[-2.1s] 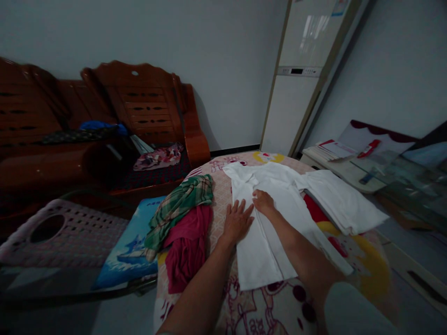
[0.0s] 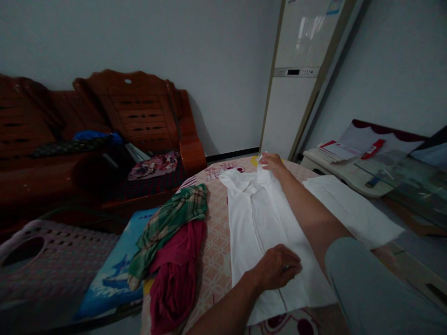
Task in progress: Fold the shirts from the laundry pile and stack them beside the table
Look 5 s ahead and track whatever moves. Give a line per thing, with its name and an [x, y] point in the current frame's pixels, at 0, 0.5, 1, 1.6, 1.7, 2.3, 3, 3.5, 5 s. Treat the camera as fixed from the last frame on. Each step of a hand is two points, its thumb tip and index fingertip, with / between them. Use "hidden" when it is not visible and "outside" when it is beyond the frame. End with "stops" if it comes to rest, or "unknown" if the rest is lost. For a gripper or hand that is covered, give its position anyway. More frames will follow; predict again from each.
left hand: [302, 272]/[305, 272] [303, 270]/[304, 273] [301, 270]/[303, 275] [302, 273]/[306, 276] [290, 251]/[295, 252] [241, 224]/[244, 221] [230, 220]/[233, 214] [228, 222]/[232, 216] [234, 257]/[233, 233]

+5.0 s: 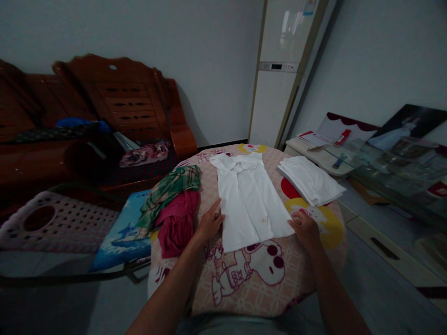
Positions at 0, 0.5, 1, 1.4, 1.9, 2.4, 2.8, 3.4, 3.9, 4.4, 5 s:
white T-shirt: [248, 196] [247, 195] [244, 186] [243, 177] [243, 183] [246, 209] [245, 213] stops
left hand: [222, 216]/[221, 201] [241, 257]/[251, 236] [231, 213]/[242, 210] [232, 196]/[238, 185] [224, 207]/[235, 204] [234, 214]/[237, 213] [216, 177]/[220, 173] [209, 182]/[217, 177] [212, 181]/[217, 178] [213, 180]/[217, 178] [221, 175]/[228, 172]
right hand: [291, 219]/[291, 217] [283, 239]/[270, 228] [283, 204]/[276, 202] [270, 189]/[263, 182] [269, 205]/[265, 207] [266, 218]/[270, 226] [254, 182]/[251, 180] [256, 179]/[251, 178] [255, 177]/[251, 176] [261, 176]/[260, 173] [234, 187]/[231, 190]

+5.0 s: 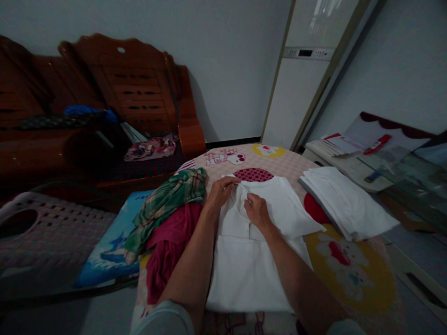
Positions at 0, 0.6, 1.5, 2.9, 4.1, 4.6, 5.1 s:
left hand: [233, 185]/[240, 182] [220, 189]/[224, 182] [230, 190]/[236, 180] [244, 189]/[243, 188] [248, 201]/[253, 188] [256, 216]/[259, 197] [259, 216]/[263, 200]
right hand: [247, 201]/[243, 205] [258, 195]/[259, 199] [255, 198]/[254, 198] [253, 208]/[254, 208] [252, 219]/[252, 213] [276, 200]/[276, 192] [301, 205]/[300, 206]

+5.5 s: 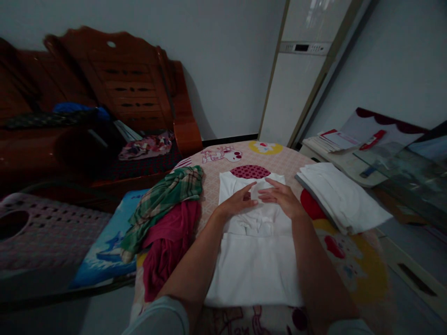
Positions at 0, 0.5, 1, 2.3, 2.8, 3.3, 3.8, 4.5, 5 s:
white T-shirt: [254, 234] [254, 234] [254, 233] [254, 232] [254, 232] [257, 231] [258, 231] [259, 221] [255, 209]
left hand: [258, 203]/[257, 184] [255, 199]/[256, 191] [250, 197]/[252, 191] [244, 194]/[249, 189] [243, 198]/[247, 190] [232, 210]/[234, 207] [227, 244]/[231, 233] [229, 199]/[234, 195] [230, 183]/[234, 178]
right hand: [268, 189]/[265, 179] [284, 185]/[283, 181] [284, 179]/[280, 173] [265, 217]/[261, 214] [255, 219]/[256, 219] [276, 223]/[271, 216] [292, 243]/[288, 239] [293, 200]/[289, 198] [282, 183]/[278, 179]

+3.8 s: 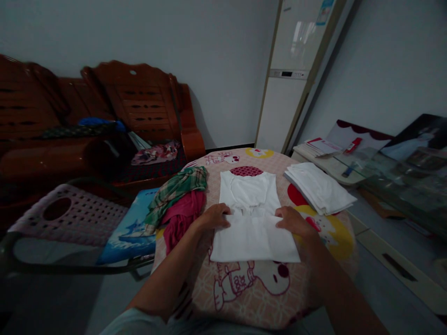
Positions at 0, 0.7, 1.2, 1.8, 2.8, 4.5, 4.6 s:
white T-shirt: [252, 214] [252, 204] [250, 200] [251, 197] [250, 198] stops
left hand: [227, 224]/[230, 216] [228, 188]/[232, 186] [229, 179]/[232, 176] [230, 197]/[230, 189] [224, 215]/[222, 205] unknown
right hand: [279, 223]/[276, 221] [277, 187]/[275, 186] [271, 178]/[269, 175] [272, 197]/[268, 193] [286, 214]/[284, 207] [273, 173]/[277, 174] [272, 173]/[276, 174]

